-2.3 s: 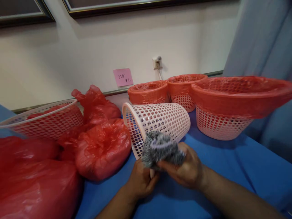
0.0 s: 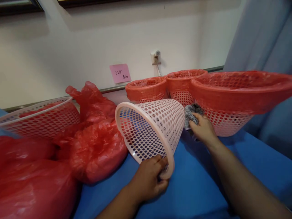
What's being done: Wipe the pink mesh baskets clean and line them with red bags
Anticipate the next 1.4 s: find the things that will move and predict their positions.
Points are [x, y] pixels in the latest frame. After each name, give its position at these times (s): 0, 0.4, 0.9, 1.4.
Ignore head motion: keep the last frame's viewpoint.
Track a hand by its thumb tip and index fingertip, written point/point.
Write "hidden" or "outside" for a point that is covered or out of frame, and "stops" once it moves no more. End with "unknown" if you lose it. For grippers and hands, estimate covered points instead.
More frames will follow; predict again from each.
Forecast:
gray cleaning cloth: [193, 116] [177, 132] [192, 115] [176, 125]
left hand: [165, 178]/[167, 173] [170, 176]/[168, 159] [163, 175]/[161, 179] [161, 180]/[162, 179]
right hand: [190, 121]/[190, 114] [185, 152]/[174, 142] [189, 121]/[189, 113] [183, 138]/[187, 118]

